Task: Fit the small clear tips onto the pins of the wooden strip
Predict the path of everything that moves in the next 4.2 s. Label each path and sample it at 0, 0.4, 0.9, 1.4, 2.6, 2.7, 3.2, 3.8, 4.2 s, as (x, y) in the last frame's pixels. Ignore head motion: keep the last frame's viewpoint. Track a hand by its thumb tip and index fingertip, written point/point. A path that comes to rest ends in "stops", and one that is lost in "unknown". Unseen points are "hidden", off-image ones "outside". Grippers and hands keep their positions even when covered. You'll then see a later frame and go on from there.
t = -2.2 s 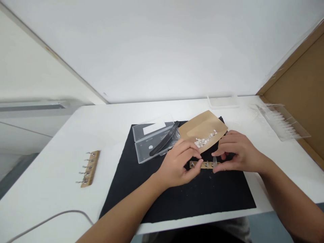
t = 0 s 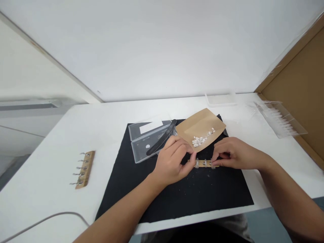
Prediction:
black curved nail file: (162, 138) (162, 138) (162, 138) (166, 134) (149, 118) (148, 117) (152, 132) (150, 133) (149, 133)
left hand: (194, 152)/(194, 155) (180, 139)/(179, 142) (170, 135)/(170, 139) (167, 136)/(164, 138) (150, 126)/(147, 132) (148, 126)/(146, 133) (153, 139)/(148, 141) (141, 141)/(139, 144) (146, 140)/(142, 144)
right hand: (213, 166)/(216, 165) (212, 167)/(221, 166) (211, 159)/(217, 159) (214, 143)/(224, 147) (213, 144)/(222, 148) (213, 145)/(222, 148) (213, 146)/(220, 148) (213, 147)/(217, 148) (213, 147)/(217, 147)

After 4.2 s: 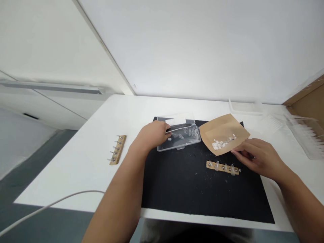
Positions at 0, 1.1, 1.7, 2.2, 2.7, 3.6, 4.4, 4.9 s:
black curved nail file: (175, 128) (179, 132) (179, 129) (180, 129) (180, 129) (179, 130) (178, 124) (187, 129)
left hand: (170, 134)/(165, 137) (171, 139)/(169, 140) (174, 137)/(169, 139) (172, 136)/(171, 137) (172, 137)/(172, 137) (171, 140)/(171, 138) (167, 132)/(169, 132) (174, 135)/(176, 135)
right hand: (235, 152)/(238, 153) (232, 152)/(237, 155) (233, 152)/(237, 153) (234, 152)/(237, 154) (237, 151)/(241, 154) (242, 149)/(244, 152) (243, 149)/(245, 152) (239, 150)/(240, 152)

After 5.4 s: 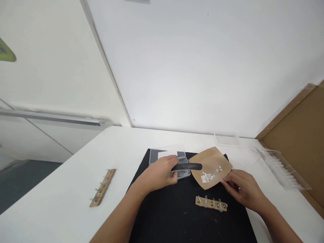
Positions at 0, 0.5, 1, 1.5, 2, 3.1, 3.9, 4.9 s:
black curved nail file: (184, 167) (198, 186) (200, 188) (203, 185) (204, 179) (203, 173) (209, 177) (209, 174)
small clear nail tip: hidden hidden hidden hidden hidden (224, 175) (222, 174) (216, 170)
left hand: (173, 173)/(175, 173) (196, 190)/(198, 192) (212, 194)/(210, 195) (213, 190)/(210, 192) (214, 185)/(209, 190) (201, 178)/(196, 174) (204, 183)/(203, 181) (206, 178)/(205, 185)
right hand: (224, 182)/(226, 185) (212, 192)/(209, 184) (214, 193)/(213, 192) (215, 193)/(215, 193) (217, 193)/(211, 188) (225, 176)/(229, 182) (223, 176)/(226, 181) (216, 170)/(221, 177)

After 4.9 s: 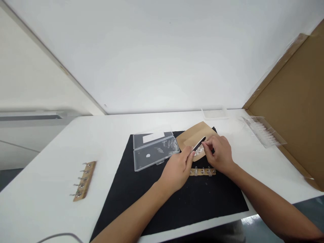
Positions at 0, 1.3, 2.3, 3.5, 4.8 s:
small clear nail tip: (202, 143) (199, 148) (200, 153) (201, 150) (201, 144)
right hand: (203, 143)/(207, 149) (201, 145)/(206, 151) (202, 152)/(207, 156) (203, 148)/(208, 152) (202, 145)/(205, 150)

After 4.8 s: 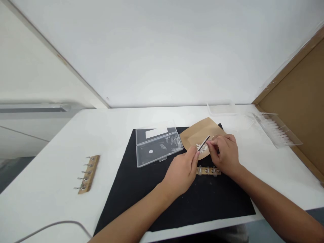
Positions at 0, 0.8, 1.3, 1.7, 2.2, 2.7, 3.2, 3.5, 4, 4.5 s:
black curved nail file: (200, 147) (199, 147) (199, 146) (200, 146) (190, 138) (163, 132) (157, 141) stops
small clear nail tip: (207, 142) (202, 148) (202, 146) (204, 145) (202, 151) (202, 150) (201, 155) (202, 156) (206, 161) (207, 161)
left hand: (198, 153)/(196, 161) (197, 152)/(194, 163) (197, 152)/(194, 162) (197, 152)/(194, 163) (186, 145)/(184, 149) (165, 134)/(162, 132) (198, 153)/(201, 153) (202, 157)/(203, 154) (206, 161)/(198, 161) (208, 163)/(197, 163)
right hand: (207, 143)/(211, 149) (205, 144)/(210, 151) (205, 145)/(210, 152) (206, 143)/(211, 150) (204, 149)/(210, 154) (204, 148)/(211, 153) (203, 155)/(210, 159) (204, 158)/(215, 165) (203, 159)/(214, 163) (203, 166)/(208, 161)

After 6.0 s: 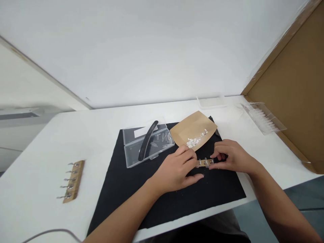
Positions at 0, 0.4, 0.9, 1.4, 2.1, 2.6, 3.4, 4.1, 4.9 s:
left hand: (202, 175)/(196, 168) (202, 174)/(195, 169) (201, 172)/(195, 167) (199, 167)/(196, 161) (207, 184)/(199, 158) (203, 177)/(197, 161) (197, 166)/(194, 164) (197, 167)/(195, 162) (197, 165)/(197, 155)
right hand: (210, 168)/(215, 160) (209, 167)/(215, 160) (212, 173)/(214, 160) (212, 165)/(214, 164) (214, 163)/(212, 166) (215, 160)/(212, 159) (214, 158)/(212, 156) (212, 166)/(211, 157) (210, 170)/(206, 158)

